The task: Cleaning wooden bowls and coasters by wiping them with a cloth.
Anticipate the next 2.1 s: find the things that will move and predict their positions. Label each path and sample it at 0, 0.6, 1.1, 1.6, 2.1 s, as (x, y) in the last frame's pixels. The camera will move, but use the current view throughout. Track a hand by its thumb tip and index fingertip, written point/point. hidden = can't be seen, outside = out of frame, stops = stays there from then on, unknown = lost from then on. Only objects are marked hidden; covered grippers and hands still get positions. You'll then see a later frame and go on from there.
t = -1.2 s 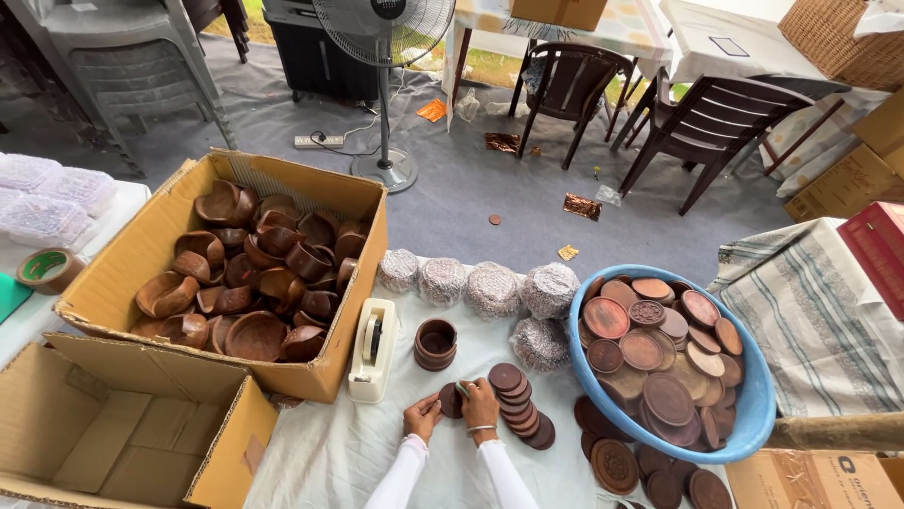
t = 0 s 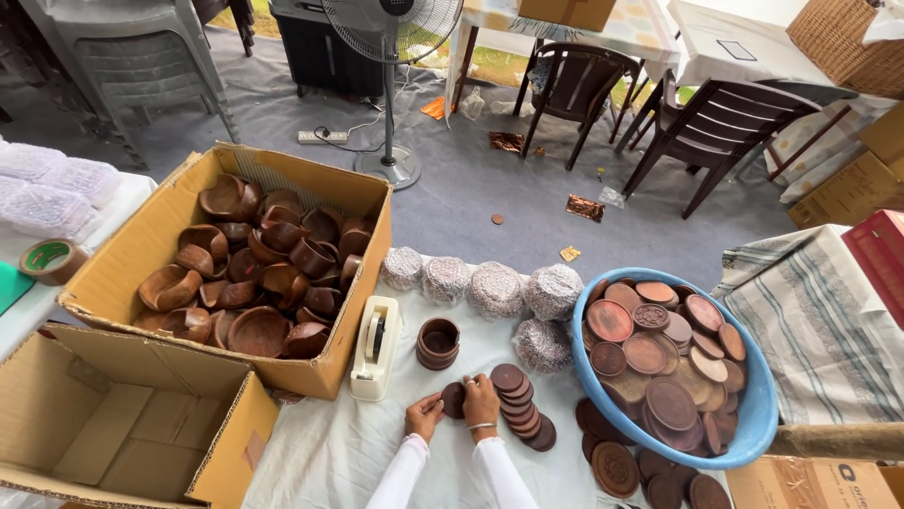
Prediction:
small grey-green cloth: (469, 382) (462, 391) (468, 405) (453, 390) (453, 393)
right hand: (468, 384)/(464, 377) (463, 390)/(462, 383) (465, 406)/(467, 395) (458, 389)/(455, 378) (453, 389)/(452, 381)

